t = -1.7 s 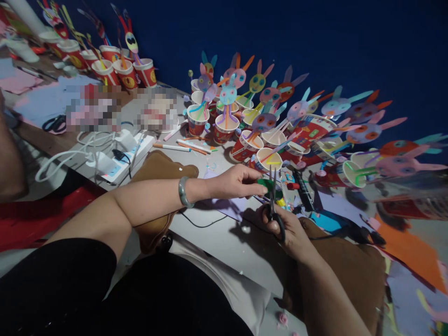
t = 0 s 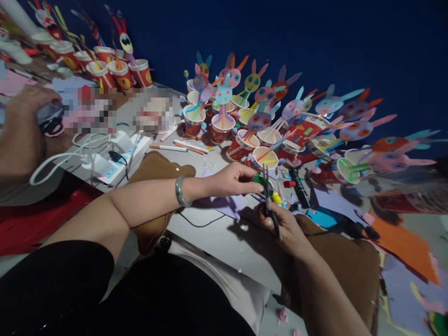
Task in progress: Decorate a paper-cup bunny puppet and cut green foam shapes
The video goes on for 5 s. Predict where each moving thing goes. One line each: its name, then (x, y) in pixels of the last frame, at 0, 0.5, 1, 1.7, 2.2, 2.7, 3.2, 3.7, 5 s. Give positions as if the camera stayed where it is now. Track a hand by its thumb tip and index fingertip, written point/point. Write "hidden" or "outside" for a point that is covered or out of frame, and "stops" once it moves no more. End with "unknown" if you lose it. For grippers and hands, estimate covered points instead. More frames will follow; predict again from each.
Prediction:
green foam sheet: (262, 184) (261, 184) (262, 183) (263, 180) (263, 180) (263, 178) (262, 177) (262, 178) (264, 174)

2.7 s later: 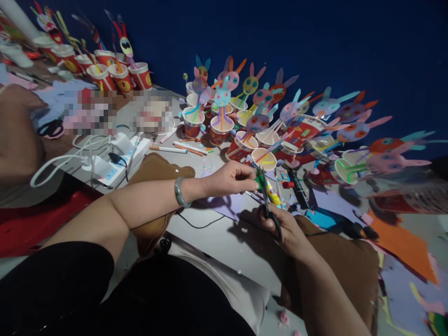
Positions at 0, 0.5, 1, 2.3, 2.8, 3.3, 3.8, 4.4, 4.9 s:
green foam sheet: (261, 179) (261, 178) (261, 179) (262, 175) (264, 172) (264, 173) (265, 175) (267, 174) (269, 173)
left hand: (263, 187)/(245, 188) (267, 189)/(245, 189) (265, 190)/(244, 190) (262, 187)/(248, 189) (263, 169)/(251, 186) (265, 188)/(249, 188) (262, 189)/(246, 187) (261, 186)/(247, 186) (259, 182)/(251, 183)

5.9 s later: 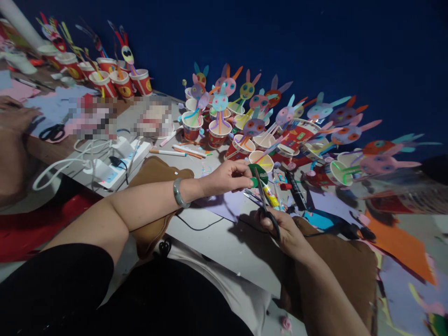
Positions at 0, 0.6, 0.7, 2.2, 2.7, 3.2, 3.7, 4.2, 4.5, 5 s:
black-handled scissors: (263, 203) (282, 198) (286, 199) (291, 197) (298, 190) (280, 198) (283, 199) (263, 203) stops
green foam sheet: (258, 174) (262, 191) (262, 194) (259, 196) (261, 193) (263, 198) (258, 179) stops
left hand: (255, 184)/(243, 188) (257, 197)/(249, 203) (257, 197)/(249, 204) (258, 195)/(251, 193) (259, 203)/(246, 201) (260, 205)/(250, 201) (258, 185)/(249, 185) stops
right hand: (261, 218)/(266, 227) (260, 206)/(268, 209) (261, 206)/(268, 209) (263, 206)/(270, 208) (275, 200)/(272, 205) (259, 208)/(273, 216) (260, 212)/(266, 210) (254, 217)/(254, 216) (255, 217)/(255, 218) (260, 217)/(258, 220)

